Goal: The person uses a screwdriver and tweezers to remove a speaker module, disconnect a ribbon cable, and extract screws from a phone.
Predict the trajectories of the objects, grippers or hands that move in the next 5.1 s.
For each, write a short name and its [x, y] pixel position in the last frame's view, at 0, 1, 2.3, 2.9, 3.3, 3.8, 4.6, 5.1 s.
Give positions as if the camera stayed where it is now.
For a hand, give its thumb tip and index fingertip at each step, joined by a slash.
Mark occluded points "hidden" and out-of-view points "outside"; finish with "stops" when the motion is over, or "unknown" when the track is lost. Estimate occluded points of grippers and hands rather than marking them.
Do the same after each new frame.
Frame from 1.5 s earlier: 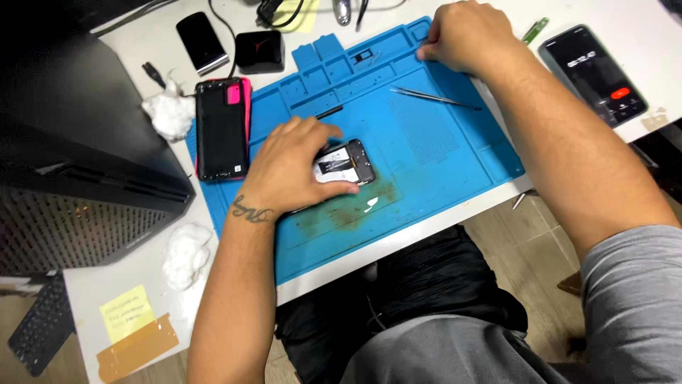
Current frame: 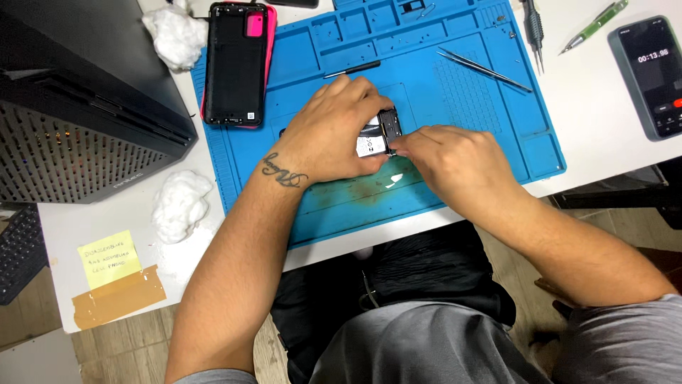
thin silver pry pick: [394, 148] [396, 152] hidden [398, 162] [399, 154] stops
left hand: [382, 161]/[386, 110] [383, 165]/[388, 111] [387, 158]/[392, 109] [388, 154]/[392, 109] [391, 151]/[393, 107] [385, 142]/[389, 111] [386, 148]/[391, 111] [394, 158]/[393, 99]
right hand: [402, 145]/[402, 152] [404, 146]/[411, 158] [403, 139]/[403, 146] [399, 158]/[414, 174] [400, 151]/[412, 156] [396, 148]/[422, 169] [400, 160]/[408, 167] [402, 162]/[410, 165]

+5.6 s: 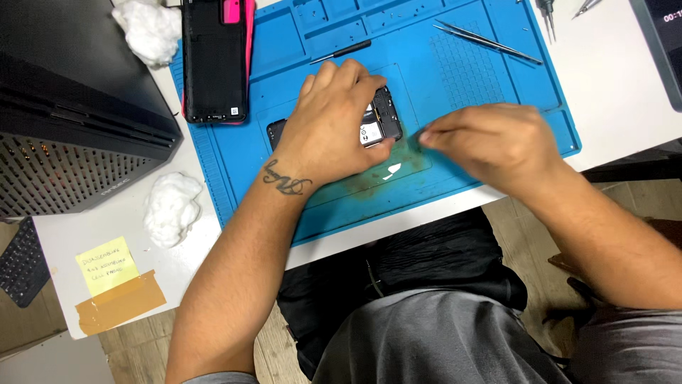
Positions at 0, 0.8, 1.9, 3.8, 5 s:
black speaker module: [387, 114] [387, 114] [387, 106] hidden [398, 2]
thin silver pry pick: [423, 139] hidden hidden [455, 100] [455, 100]
left hand: [393, 144]/[383, 83] [395, 143]/[379, 83] [382, 128]/[380, 92] [366, 89]/[363, 56] [382, 10]/[383, 3]
right hand: [422, 147]/[424, 142] [473, 101]/[452, 89] [387, 114]/[416, 118] unknown

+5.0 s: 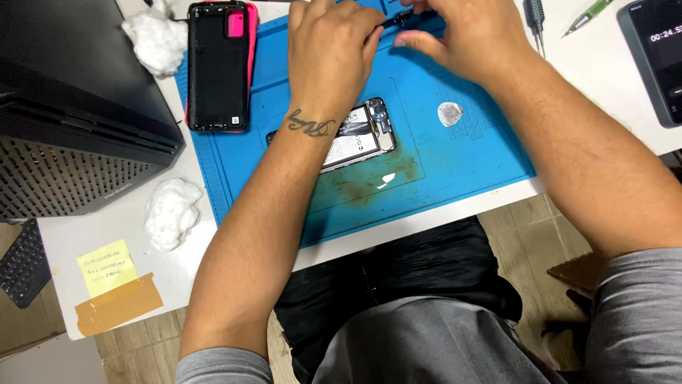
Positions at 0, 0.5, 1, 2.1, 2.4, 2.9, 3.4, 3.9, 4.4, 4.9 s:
black speaker module: [394, 20] [386, 25] [378, 27] [368, 24] [351, 10] [278, 66] [283, 94] hidden hidden hidden
metal tweezers: hidden hidden hidden hidden hidden hidden hidden hidden [481, 55] [458, 50]
left hand: [379, 27]/[380, 21] [372, 28]/[372, 26] [372, 30]/[372, 26] [363, 32]/[375, 14] [335, 19]/[343, 8] [265, 75]/[264, 69] [273, 108]/[271, 100] [356, 132]/[346, 111] [370, 145]/[359, 101] [354, 115]/[340, 97]

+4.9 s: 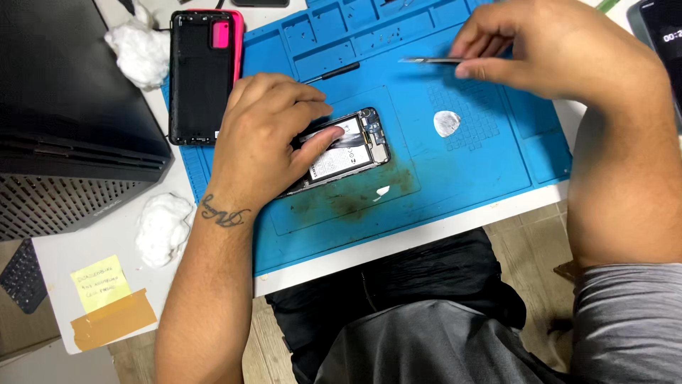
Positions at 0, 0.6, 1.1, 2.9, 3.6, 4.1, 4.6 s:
metal tweezers: [452, 60] [419, 107] [419, 105] hidden [422, 89] [421, 99] [441, 65]
left hand: [342, 131]/[328, 112] [341, 128]/[325, 112] [341, 130]/[326, 114] [337, 132]/[323, 117] [336, 131]/[323, 117] [337, 135]/[322, 115] [348, 182]/[338, 120]
right hand: [464, 75]/[461, 62] [422, 117]/[410, 111] [418, 114]/[409, 111] unknown

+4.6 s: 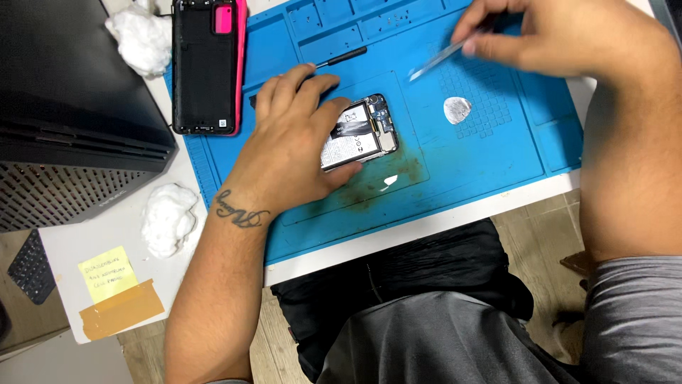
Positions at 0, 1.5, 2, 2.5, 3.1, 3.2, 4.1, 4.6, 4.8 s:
opened smartphone with exposed battery: [337, 137] [357, 152] [358, 136] [362, 131] [368, 129] [368, 130] [381, 134] [349, 130] [347, 129]
thin silver pry pick: [457, 110] [457, 110] [457, 110] [457, 110] [455, 111] [448, 95] [452, 43] [460, 4] [449, 1]
metal tweezers: [452, 50] hidden [528, 33] [517, 21] [501, 4] stops
left hand: [356, 172]/[346, 107] [319, 183]/[315, 104] [317, 152]/[298, 90] [316, 135]/[299, 84] [332, 121]/[312, 90] [337, 126]/[320, 85] [421, 144]/[364, 72] [346, 171]/[373, 97] [348, 169]/[368, 101]

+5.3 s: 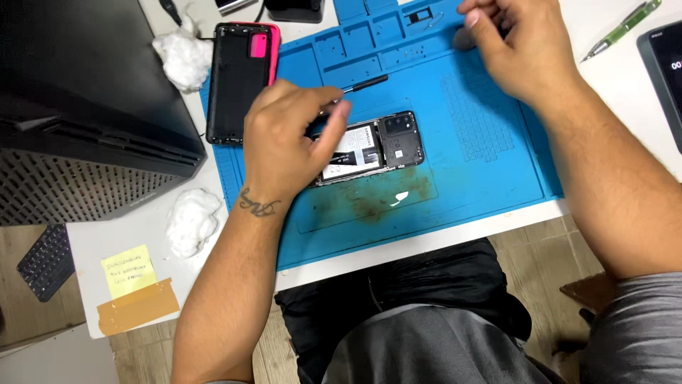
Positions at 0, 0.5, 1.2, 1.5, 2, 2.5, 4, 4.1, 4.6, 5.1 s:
black speaker module: [326, 106] [322, 107] [317, 110] [319, 110] [322, 108] [322, 108] [326, 98] [326, 92] [332, 95] [334, 95]
metal tweezers: [508, 45] [508, 45] [508, 45] [512, 49] [517, 53] [514, 56] [447, 45] [404, 65] [377, 78] [376, 79]
small black-handled screwdriver: [360, 85] [355, 88] [375, 82] [385, 89] stops
left hand: [346, 107]/[344, 100] [325, 119]/[315, 102] [307, 114]/[304, 111] [303, 116]/[315, 102] [312, 120]/[316, 102] [314, 119]/[319, 101] [323, 104]/[329, 96] [323, 102]/[330, 89] [328, 103]/[335, 85] [332, 105]/[337, 87]
right hand: [471, 14]/[464, 13] [374, 88]/[371, 75] [396, 79]/[397, 75] [414, 79]/[416, 65] [495, 35]/[511, 32] [502, 29]/[528, 39] [441, 49]/[449, 39] [414, 67]/[406, 56] [385, 77]/[381, 66] [386, 77]/[380, 70]

